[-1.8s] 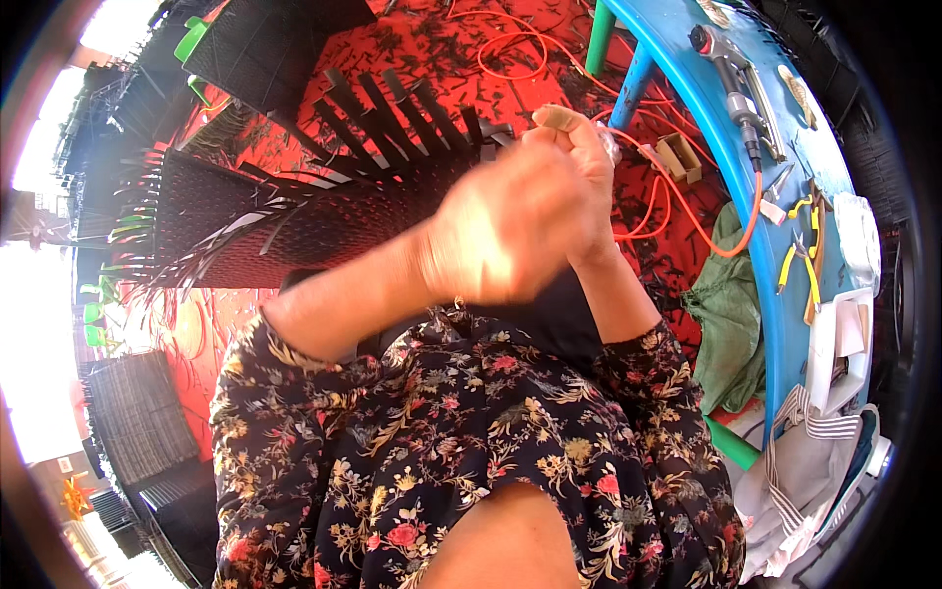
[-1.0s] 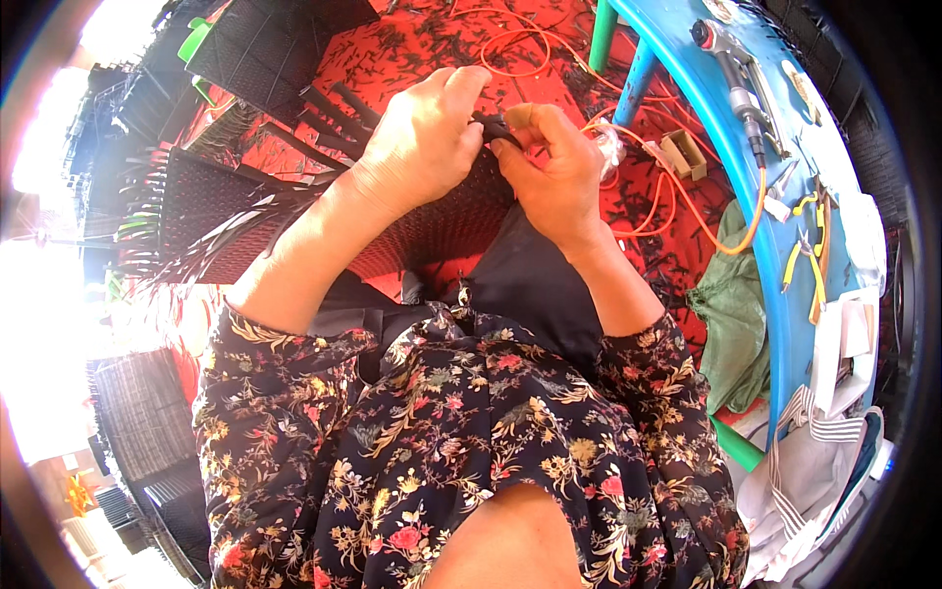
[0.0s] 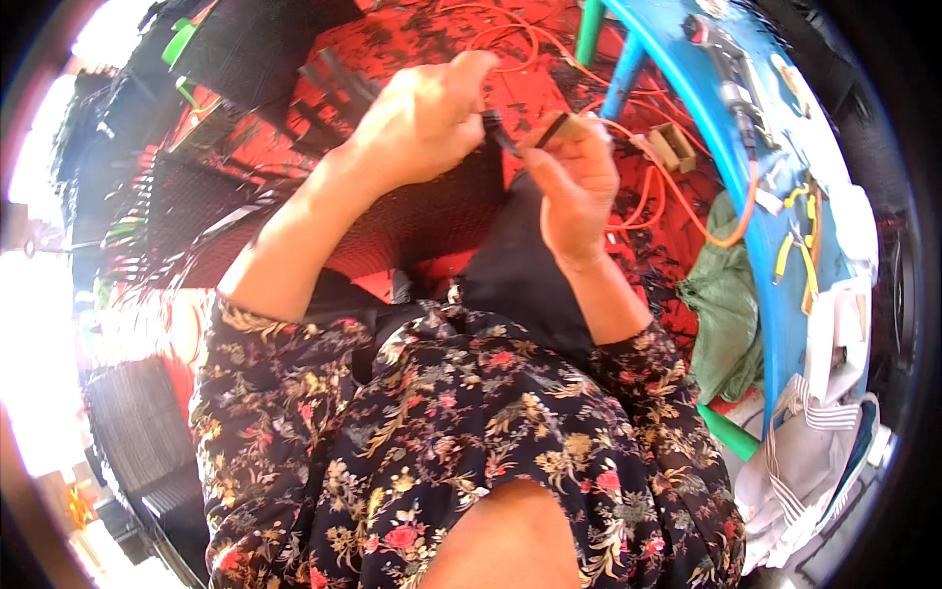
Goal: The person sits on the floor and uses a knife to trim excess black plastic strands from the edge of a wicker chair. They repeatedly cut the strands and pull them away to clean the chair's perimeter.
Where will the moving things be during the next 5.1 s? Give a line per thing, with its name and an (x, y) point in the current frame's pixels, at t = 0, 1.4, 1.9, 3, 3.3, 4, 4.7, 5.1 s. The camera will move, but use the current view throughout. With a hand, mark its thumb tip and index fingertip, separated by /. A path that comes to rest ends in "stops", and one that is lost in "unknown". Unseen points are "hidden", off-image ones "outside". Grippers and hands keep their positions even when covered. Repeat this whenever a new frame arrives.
pointed metal blade tool with cloth tag: (773, 175) hidden (556, 244) (533, 230) (533, 228) (540, 224) (559, 217) (528, 219)
black wicker chair with loose strand ends: (324, 209) (300, 216) (290, 229) (328, 232) (331, 234) (336, 233) (339, 227) (336, 224)
black plastic strand: (548, 133) (477, 107) (492, 90) (525, 93) (529, 96) (522, 102) (511, 87) (508, 90)
left hand: (463, 113)/(487, 66) (468, 132)/(488, 82) (473, 109)/(489, 70) (498, 105)/(507, 78) (499, 106)/(508, 79) (481, 110)/(515, 67) (468, 111)/(488, 64) (475, 107)/(494, 61)
right hand: (518, 153)/(529, 128) (783, 185)/(786, 186) (577, 297)/(567, 234) (534, 215)/(506, 193) (529, 234)/(507, 207) (531, 240)/(503, 212) (557, 236)/(524, 199) (523, 242)/(500, 195)

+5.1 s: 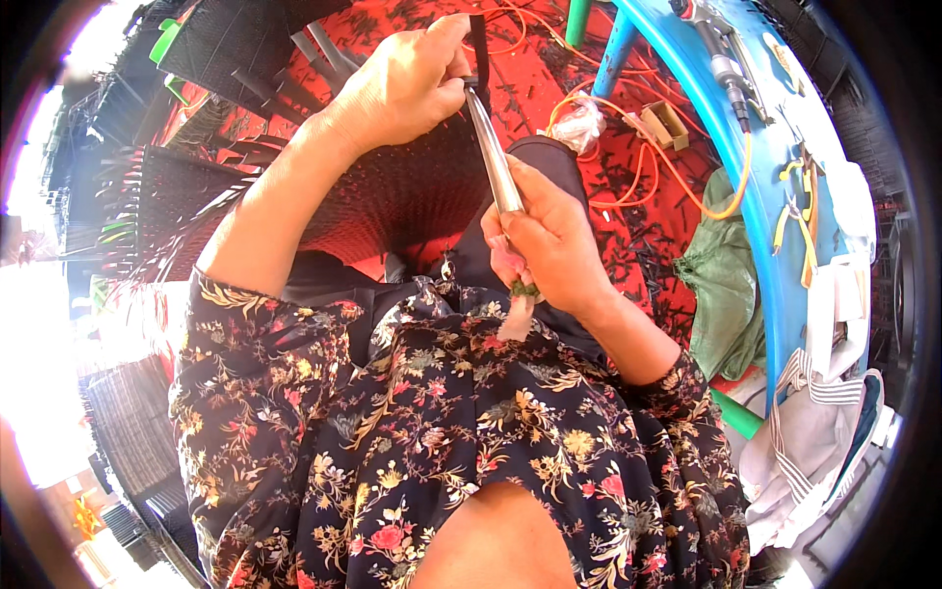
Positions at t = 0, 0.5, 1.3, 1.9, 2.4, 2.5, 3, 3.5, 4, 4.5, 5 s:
pointed metal blade tool with cloth tag: (502, 180) (514, 175) (506, 179) (512, 180) (485, 191) (487, 190) (502, 184) (494, 185) (485, 180) (493, 175) (512, 169)
left hand: (455, 77)/(474, 31) (454, 73)/(473, 42) (461, 77)/(465, 77) (464, 87)/(469, 87) (466, 88)/(471, 85) (467, 88)/(470, 86) (471, 92)/(472, 91) (466, 84)/(467, 85) (463, 81)/(464, 81) (465, 88)/(468, 76) (463, 102)/(469, 87)
right hand: (506, 213)/(483, 166) (524, 215)/(500, 157) (506, 217)/(484, 161) (516, 224)/(501, 162) (481, 218)/(466, 170) (479, 216)/(468, 168) (499, 221)/(490, 170) (492, 215)/(475, 165) (479, 203)/(470, 152) (486, 193)/(475, 150) (515, 193)/(490, 154)

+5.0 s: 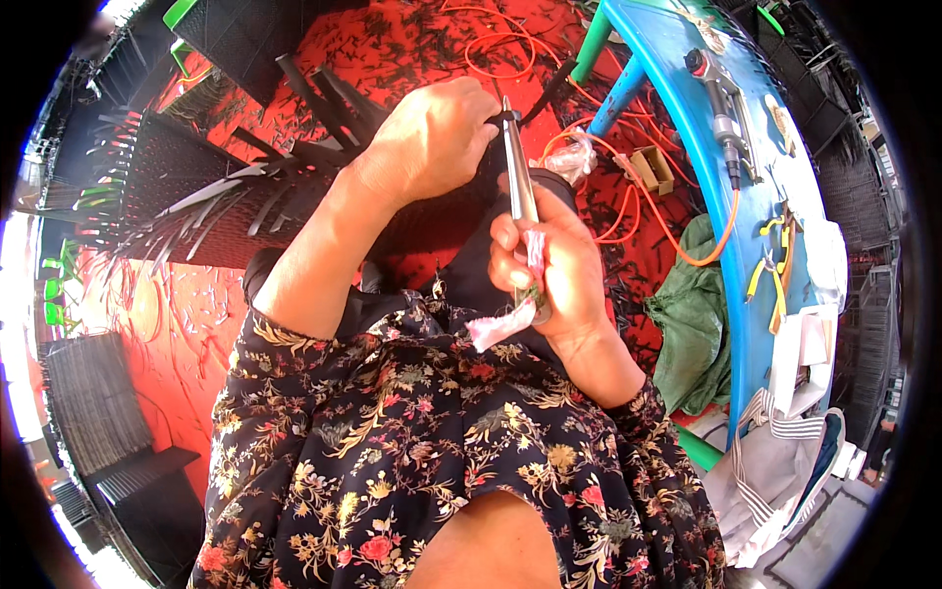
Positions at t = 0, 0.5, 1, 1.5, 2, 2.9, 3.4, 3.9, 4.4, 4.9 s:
pointed metal blade tool with cloth tag: (523, 199) (496, 209) (478, 200) (473, 196) (471, 182) (481, 175) (536, 185) (539, 173) (507, 180) (507, 190)
black wicker chair with loose strand ends: (312, 194) (314, 192) (305, 189) (302, 184) (305, 174) (285, 159) (281, 167) (281, 162) (293, 166) (304, 171)
left hand: (485, 126)/(493, 112) (467, 120)/(477, 104) (450, 111)/(464, 96) (445, 102)/(455, 92) (448, 97)/(459, 83) (445, 87)/(454, 78) (482, 98)/(474, 101) (479, 102)/(467, 104) (472, 110)/(475, 89) (486, 80)/(486, 67)
right hand: (522, 223)/(503, 181) (492, 252)/(473, 205) (468, 245)/(454, 192) (465, 242)/(447, 190) (466, 211)/(451, 171) (472, 215)/(457, 175) (532, 228)/(510, 188) (532, 216)/(520, 171) (492, 212)/(484, 173) (498, 219)/(485, 186)

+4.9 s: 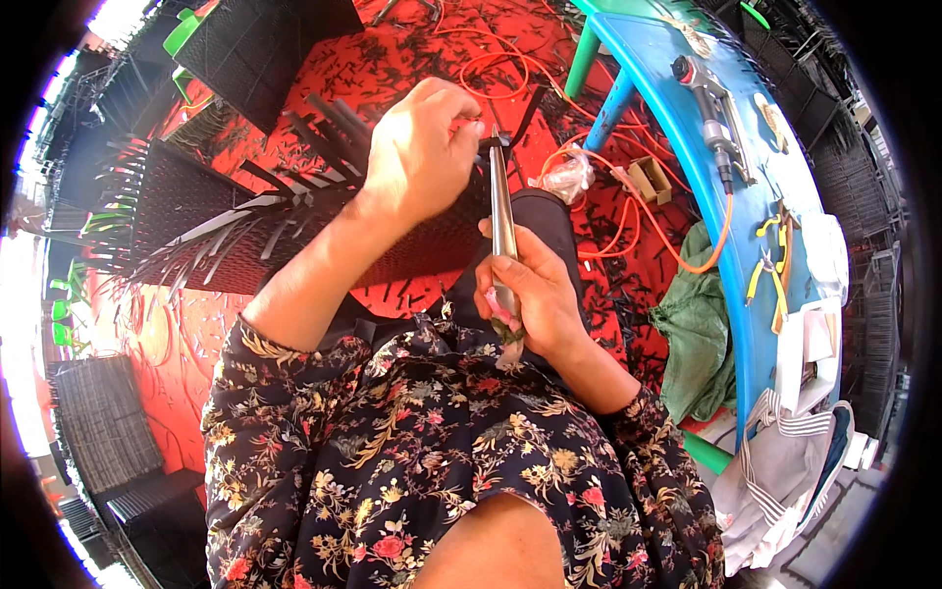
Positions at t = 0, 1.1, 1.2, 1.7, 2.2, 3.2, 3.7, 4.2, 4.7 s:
pointed metal blade tool with cloth tag: (503, 228) (495, 232) (495, 232) (487, 238) (459, 232) (442, 223) (438, 236) (495, 139) (436, 135)
black plastic strand: (527, 116) (526, 112) (535, 121) (525, 160) (519, 163) (508, 163) (518, 177) (504, 172) (490, 165)
left hand: (477, 129)/(476, 116) (502, 209)/(509, 227) (501, 211)/(508, 228) (493, 218)/(498, 234) (474, 213)/(477, 232) (457, 220)/(447, 230) (452, 234)/(434, 255) (501, 134)/(510, 131) (470, 128)/(454, 129)
right hand: (496, 256)/(483, 226) (512, 127)/(504, 119) (515, 133)/(502, 129) (533, 180)/(535, 164) (518, 191)/(524, 176) (513, 196)/(518, 185) (511, 186)/(509, 176) (510, 169)/(504, 175) (493, 179)/(494, 188)

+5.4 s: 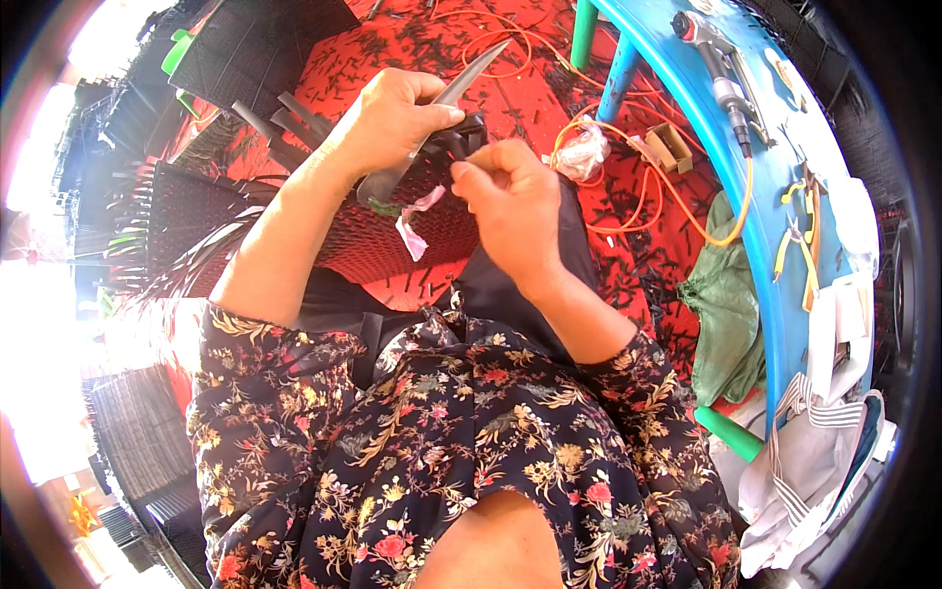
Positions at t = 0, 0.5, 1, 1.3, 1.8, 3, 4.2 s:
pointed metal blade tool with cloth tag: (422, 121) (417, 122) (427, 91) (422, 79) (419, 78) (437, 129) (455, 119)
black wicker chair with loose strand ends: (315, 224) (321, 219) (326, 209) (335, 203) (331, 202) (297, 221) (319, 226)
black plastic strand: (458, 150) (473, 67) (473, 51) (471, 54) (471, 54) (504, 93) (489, 101)
left hand: (455, 115)/(447, 120) (457, 106)/(439, 115) (466, 78)/(450, 83) (456, 68)/(455, 66) (454, 69)/(452, 66) (472, 116)/(460, 118) (467, 113)/(463, 113)
right hand: (460, 171)/(467, 167) (468, 90)/(473, 80) (493, 49)/(484, 49) (505, 121)/(499, 121) (503, 126)/(495, 129) (474, 135)/(487, 113) (496, 122)/(482, 118)

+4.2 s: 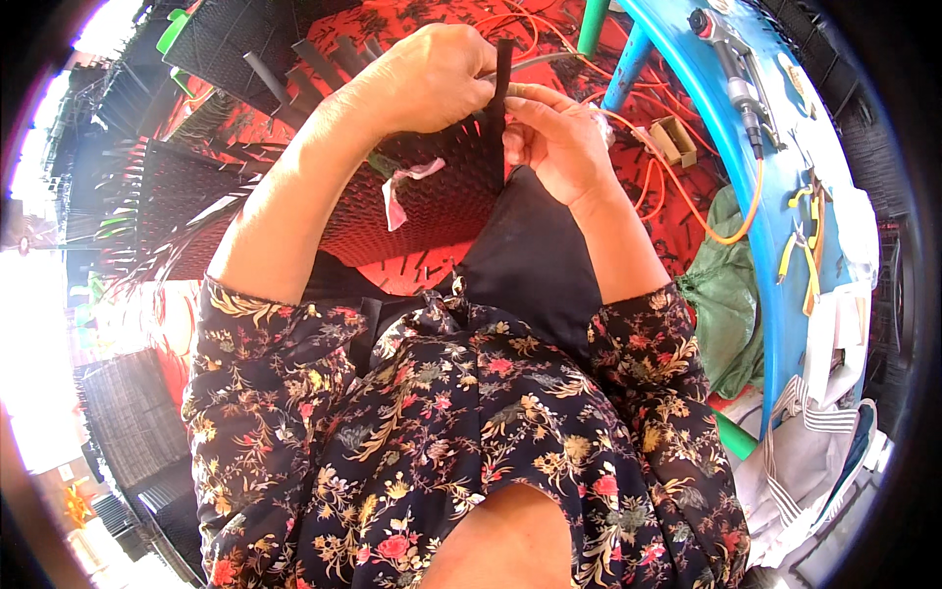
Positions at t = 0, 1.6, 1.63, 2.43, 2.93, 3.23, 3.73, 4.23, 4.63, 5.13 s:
pointed metal blade tool with cloth tag: (468, 91) (441, 103) (442, 103) (467, 106) (465, 106) (467, 108) (468, 101) (451, 94) (437, 97) (429, 102)
black wicker chair with loose strand ends: (316, 200) (288, 196) (290, 196) (290, 205) (289, 205) (289, 207) (288, 208) (297, 201) (310, 203) (310, 203)
black plastic strand: (502, 77) (523, 98) (520, 102) (539, 134) (539, 132) (537, 133) (523, 115) (521, 113) (506, 79) (482, 85)
left hand: (482, 86)/(476, 86) (479, 86)/(480, 94) (481, 86)/(481, 94) (501, 90)/(496, 94) (501, 90)/(493, 94) (503, 88)/(496, 94) (503, 81)/(498, 88) (480, 61)/(478, 72) (476, 74)/(475, 80) (469, 75)/(475, 74)
right hand: (510, 98)/(495, 93) (532, 114)/(519, 116) (535, 115)/(524, 118) (545, 115)/(539, 129) (544, 111)/(537, 123) (531, 107)/(529, 124) (518, 112)/(538, 142) (499, 79)/(495, 95) (501, 36)/(494, 50) (477, 129)/(496, 91)

